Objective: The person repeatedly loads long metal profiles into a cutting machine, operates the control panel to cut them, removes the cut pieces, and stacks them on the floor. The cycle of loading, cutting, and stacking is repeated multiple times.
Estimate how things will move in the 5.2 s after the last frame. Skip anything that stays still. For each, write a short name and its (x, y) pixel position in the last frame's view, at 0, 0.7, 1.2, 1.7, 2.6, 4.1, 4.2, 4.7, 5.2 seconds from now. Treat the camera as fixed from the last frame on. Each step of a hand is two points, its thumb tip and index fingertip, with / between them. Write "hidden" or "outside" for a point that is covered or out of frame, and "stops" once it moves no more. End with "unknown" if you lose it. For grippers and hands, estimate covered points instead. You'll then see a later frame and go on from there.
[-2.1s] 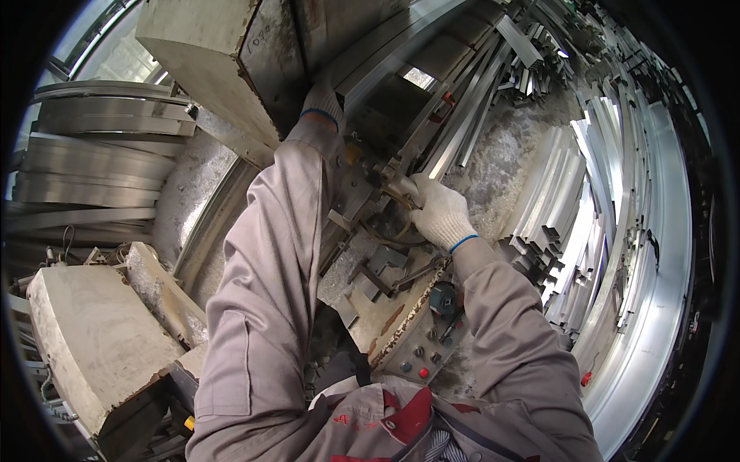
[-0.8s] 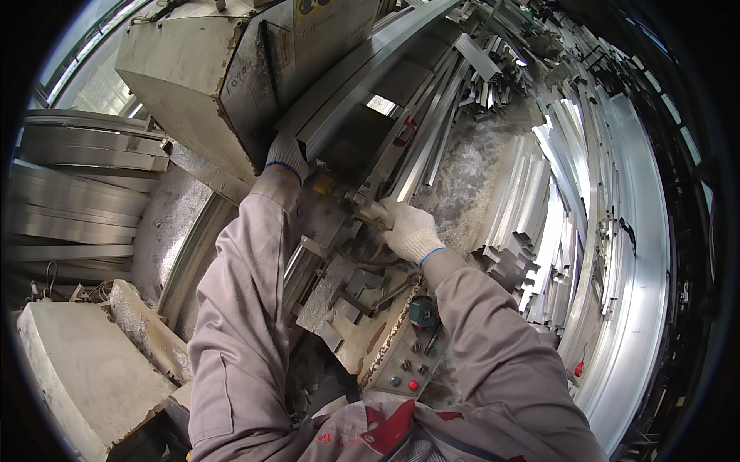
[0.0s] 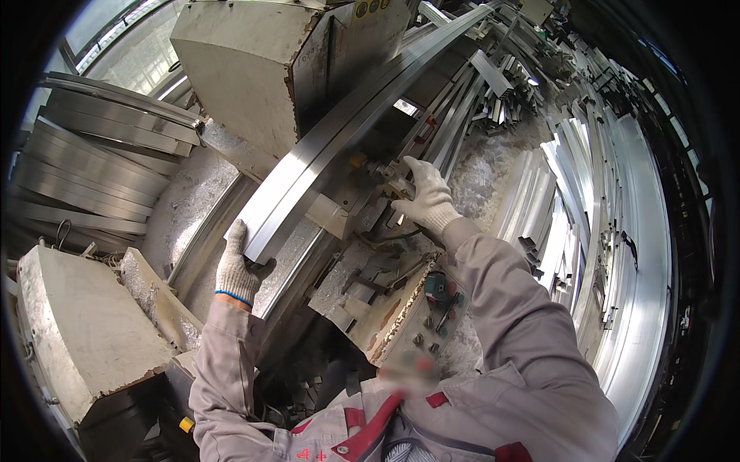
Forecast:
bundle of long aluminium square tubes: (353, 115) (274, 225) (283, 213) (267, 226) (275, 219) (198, 314) (196, 317) (183, 331) (181, 332)
left hand: (238, 219)/(250, 225) (202, 320)/(215, 306) (204, 323)/(220, 317) (228, 304)/(238, 299) (273, 298)/(274, 286) (211, 355)/(206, 305) (208, 359)/(203, 309) (191, 366)/(186, 326) (192, 365)/(186, 324)
right hand: (397, 204)/(410, 156) (305, 219)/(247, 209) (307, 212)/(258, 204) (310, 208)/(258, 202) (310, 210)/(261, 200) (222, 316)/(182, 299) (220, 320)/(179, 302) (201, 334)/(164, 319) (198, 336)/(159, 325)

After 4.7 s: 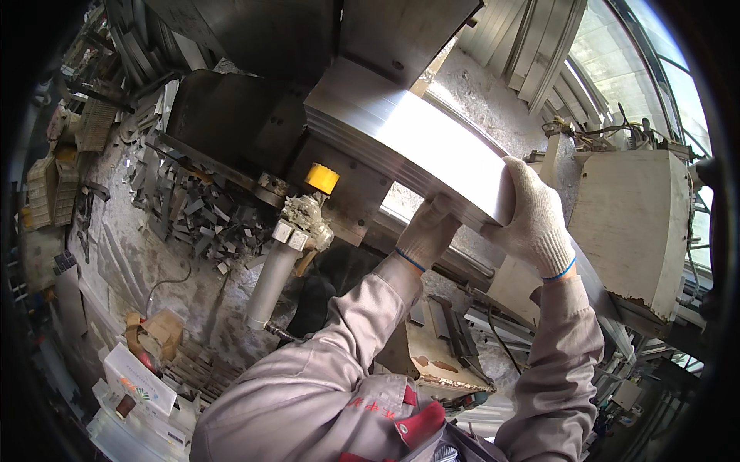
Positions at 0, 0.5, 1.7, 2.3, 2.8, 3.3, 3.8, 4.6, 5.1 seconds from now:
bundle of long aluminium square tubes: (486, 191) (479, 183) (474, 175) (524, 213) (523, 223) (517, 205) (515, 192) (512, 184) (503, 192)
left hand: (440, 199)/(465, 174) (429, 191)/(458, 167) (432, 183)/(444, 175) (447, 158)/(476, 132) (454, 161)/(480, 135) (467, 166)/(494, 141) (475, 172)/(500, 144) (505, 186)/(512, 156) (445, 171)/(461, 166)
right hand: (489, 224)/(503, 165) (484, 217)/(498, 156) (481, 214)/(499, 164) (483, 201)/(493, 145) (499, 218)/(526, 176) (493, 212)/(511, 164) (495, 216)/(514, 174) (503, 201)/(530, 151) (497, 215)/(523, 185)

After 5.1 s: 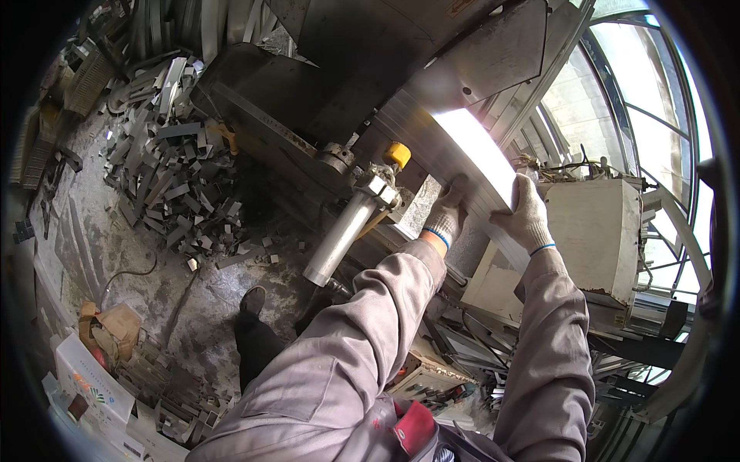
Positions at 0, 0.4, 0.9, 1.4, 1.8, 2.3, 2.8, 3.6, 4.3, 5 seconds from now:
bundle of long aluminium square tubes: (499, 196) (503, 195) (500, 195) (517, 217) (510, 220) (508, 219) (508, 217) (510, 220) (522, 224) (559, 280)
small flat metal spacer plate: hidden hidden hidden hidden outside outside (442, 128) (423, 139) (422, 138) hidden
left hand: (459, 176)/(464, 177) (458, 174)/(467, 184) (460, 189)/(465, 192) (511, 247)/(516, 191) outside outside (428, 105)/(465, 109) (410, 131)/(448, 122) (495, 207)/(523, 182) (468, 170)/(492, 155)
right hand: (494, 214)/(515, 192) (496, 219)/(516, 199) (494, 217)/(513, 183) (496, 216)/(511, 173) (489, 219)/(509, 173) (489, 219)/(508, 172) (487, 219)/(507, 169) (486, 220)/(506, 171) (485, 210)/(508, 171) (567, 274)/(587, 267)

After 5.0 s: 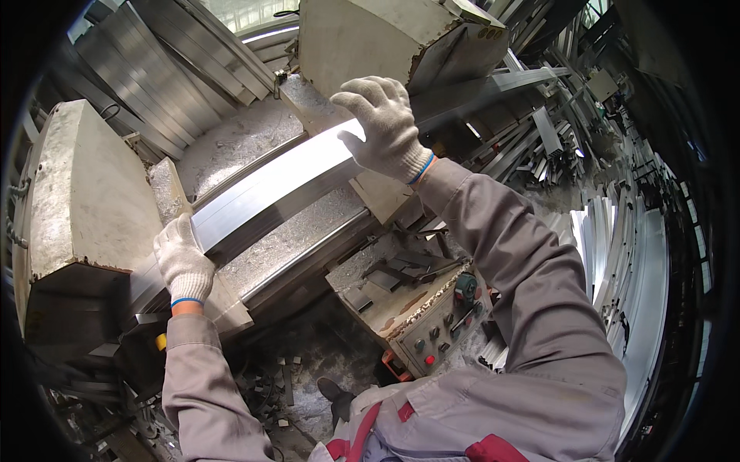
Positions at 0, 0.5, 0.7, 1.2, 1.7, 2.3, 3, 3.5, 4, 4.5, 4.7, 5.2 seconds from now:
bundle of long aluminium square tubes: (353, 144) (363, 140) (363, 141) (366, 134) (354, 136) (347, 137) (312, 140) (340, 129) (353, 123) (357, 120) (345, 119) (345, 119)
small flat metal spacer plate: (474, 12) (458, 4) (499, 21) (448, 121) (425, 131) (434, 124) stops
left hand: (196, 245)/(185, 217) (191, 258)/(180, 222) (188, 259)/(178, 220) (190, 257)/(177, 215) (193, 256)/(174, 215) (195, 253)/(174, 210) (203, 241)/(178, 202) (212, 247)/(181, 204) (212, 239)/(178, 196) (208, 257)/(172, 225) (231, 296)/(199, 273) (359, 419)/(354, 419)
right hand: (345, 132)/(338, 103) (464, 11)/(484, 8) (522, 22)/(552, 30) (459, 104)/(483, 91) (427, 112)/(450, 104) (463, 118)/(489, 90) (437, 352)/(440, 345) (435, 345)/(441, 342) (443, 366)/(446, 352) (470, 393)/(472, 383) (476, 370)/(477, 360) (477, 335)/(476, 320)

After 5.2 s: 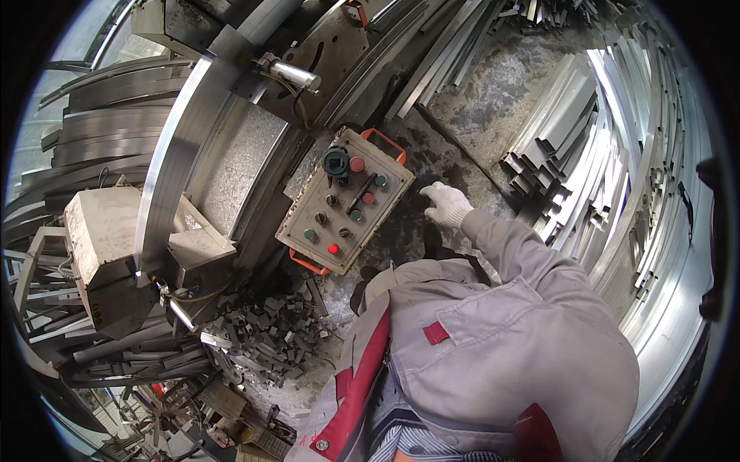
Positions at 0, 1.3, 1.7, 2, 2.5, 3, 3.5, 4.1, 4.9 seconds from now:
left hand: (337, 319)/(339, 319) (336, 278)/(336, 277) (335, 283)/(335, 283) (337, 290)/(338, 289) (355, 309)/(354, 308) (358, 305)/(356, 306) (361, 304)/(360, 307) (386, 321)/(391, 322) (377, 314)/(379, 314)
right hand: (428, 212)/(425, 193) (392, 203)/(384, 173) (391, 203)/(383, 170) (393, 198)/(387, 169) (401, 199)/(393, 168) (404, 197)/(396, 165) (404, 194)/(397, 153) (399, 173)/(381, 141) (408, 195)/(397, 157)

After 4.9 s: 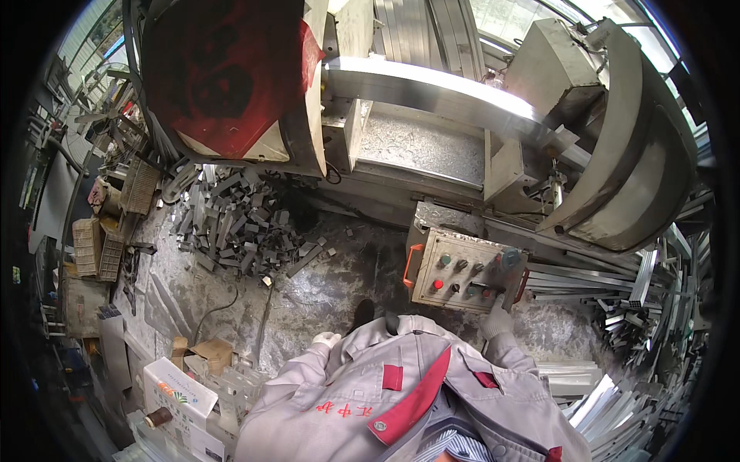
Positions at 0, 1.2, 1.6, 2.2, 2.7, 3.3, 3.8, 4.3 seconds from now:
left hand: (340, 333)/(336, 334) (337, 330)/(330, 326) (340, 329)/(335, 326) (336, 327)/(330, 324) (340, 324)/(334, 321) (344, 317)/(339, 314) (334, 316)/(328, 312) (323, 320)/(319, 318)
right hand: (484, 317)/(505, 295) (482, 319)/(499, 297) (485, 318)/(500, 296) (486, 319)/(499, 298) (445, 380)/(453, 379) (442, 365)/(454, 362) (448, 348)/(455, 345) (446, 301)/(445, 310)

